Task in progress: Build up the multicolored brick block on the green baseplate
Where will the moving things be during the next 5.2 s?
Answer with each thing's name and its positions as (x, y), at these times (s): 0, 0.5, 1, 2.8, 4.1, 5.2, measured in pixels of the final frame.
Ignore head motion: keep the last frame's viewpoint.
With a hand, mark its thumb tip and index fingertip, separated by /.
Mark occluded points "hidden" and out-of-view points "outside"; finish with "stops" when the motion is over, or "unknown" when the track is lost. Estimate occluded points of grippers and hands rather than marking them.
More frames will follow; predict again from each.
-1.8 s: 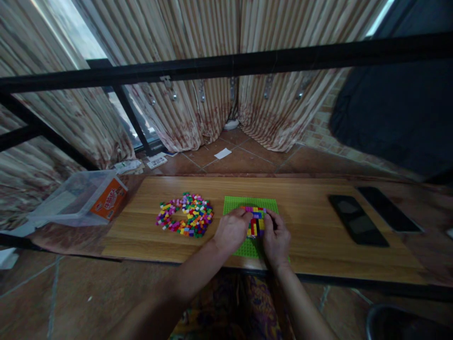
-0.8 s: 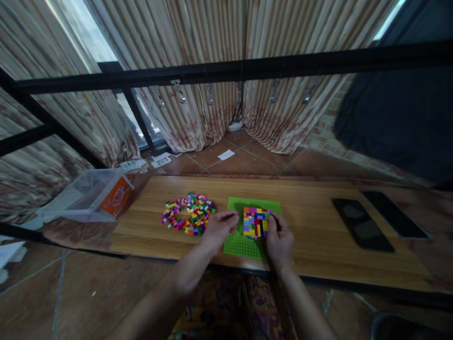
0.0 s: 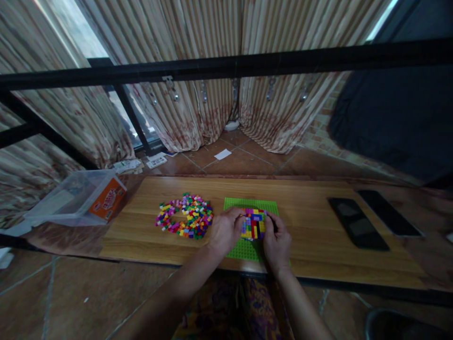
small pink brick: hidden hidden hidden hidden (218, 214) (242, 210)
left hand: (243, 218)/(248, 217) (247, 219)/(251, 217) (250, 224)/(253, 222) (170, 292)/(177, 283) (215, 217)/(219, 217) (242, 214)/(242, 210)

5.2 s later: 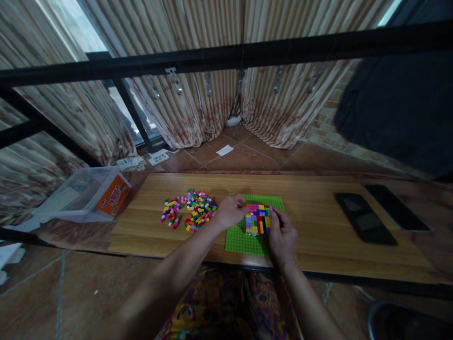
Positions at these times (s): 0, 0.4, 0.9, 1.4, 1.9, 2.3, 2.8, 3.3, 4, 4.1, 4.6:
left hand: (247, 209)/(247, 205) (249, 210)/(251, 206) (215, 238)/(217, 232) (163, 239)/(166, 234) (177, 230)/(180, 230) (181, 231)/(187, 229) (186, 222)/(192, 219) (193, 215)/(195, 214) (178, 208)/(183, 210) (173, 208)/(178, 208) (158, 217)/(161, 211)
right hand: (274, 214)/(270, 209) (274, 214)/(270, 209) (274, 214)/(271, 209) (275, 216)/(276, 211) stops

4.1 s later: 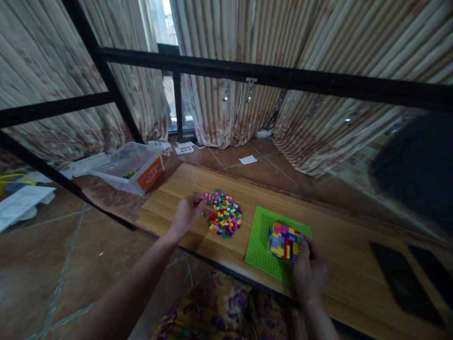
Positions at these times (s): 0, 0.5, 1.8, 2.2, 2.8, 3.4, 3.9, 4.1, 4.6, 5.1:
left hand: (204, 201)/(207, 203) (186, 205)/(188, 200) (211, 209)/(212, 208) (211, 211)/(216, 211) (217, 208)/(215, 211) (201, 198)/(205, 196) (195, 201)/(203, 198) (197, 201)/(204, 198) (202, 197)/(203, 196) (281, 242)/(278, 246)
right hand: (305, 242)/(303, 238) (304, 244)/(304, 240) (305, 243)/(303, 238) (305, 244)/(303, 238) (305, 243)/(302, 238) (305, 243)/(301, 238) (304, 243)/(303, 239) (303, 243)/(302, 239) (312, 242)/(302, 237) (318, 258)/(313, 251)

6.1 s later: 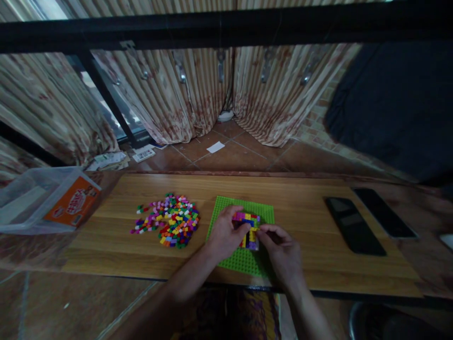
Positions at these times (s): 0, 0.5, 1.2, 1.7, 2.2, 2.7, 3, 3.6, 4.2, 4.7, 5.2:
small yellow brick: hidden hidden hidden hidden hidden hidden hidden (201, 226) (226, 226) (232, 226) (233, 226)
left hand: (247, 223)/(245, 209) (248, 225)/(247, 212) (232, 225)/(227, 211) (239, 268)/(229, 231) (220, 283)/(220, 247) (148, 231)/(157, 227) (157, 224)/(162, 220) (197, 231)/(203, 231) (222, 232)/(225, 232) (227, 228)/(230, 229) (227, 228)/(232, 226)
right hand: (257, 231)/(259, 229) (260, 226)/(261, 227) (271, 232)/(266, 229) (250, 251)/(257, 232) stops

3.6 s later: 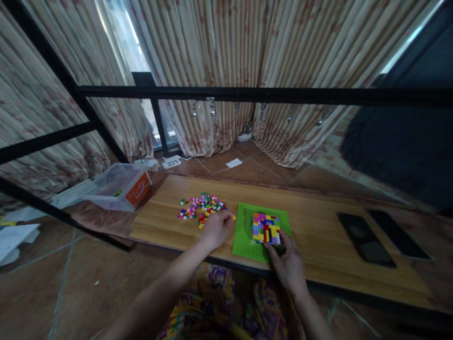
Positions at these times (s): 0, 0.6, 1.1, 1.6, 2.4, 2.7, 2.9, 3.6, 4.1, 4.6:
small yellow brick: (234, 217) (253, 220) (257, 220) (258, 221) (261, 222) (258, 220) (257, 221) hidden hidden hidden
left hand: (230, 220)/(234, 221) (249, 224)/(252, 224) (254, 221)/(256, 223) (254, 221)/(257, 221) (259, 221)/(262, 224) (256, 219)/(258, 219) (257, 219)/(258, 215) (228, 222)/(231, 220) (197, 233)/(201, 227) (200, 229)/(205, 222)

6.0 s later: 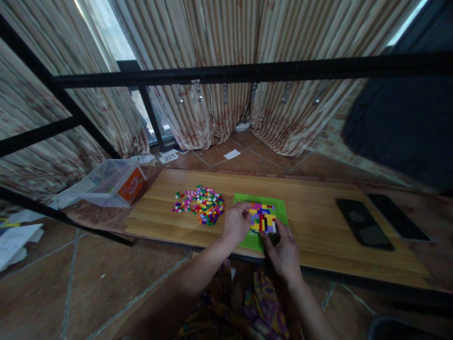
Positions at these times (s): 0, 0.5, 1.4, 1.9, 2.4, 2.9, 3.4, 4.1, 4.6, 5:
left hand: (248, 214)/(254, 208) (250, 215)/(250, 203) (252, 213)/(251, 205) (248, 211)/(251, 206) (247, 212)/(250, 206) (246, 208)/(251, 204) (248, 208)/(249, 206) (250, 211)/(253, 209) (200, 218)/(203, 213) (174, 206)/(172, 197)

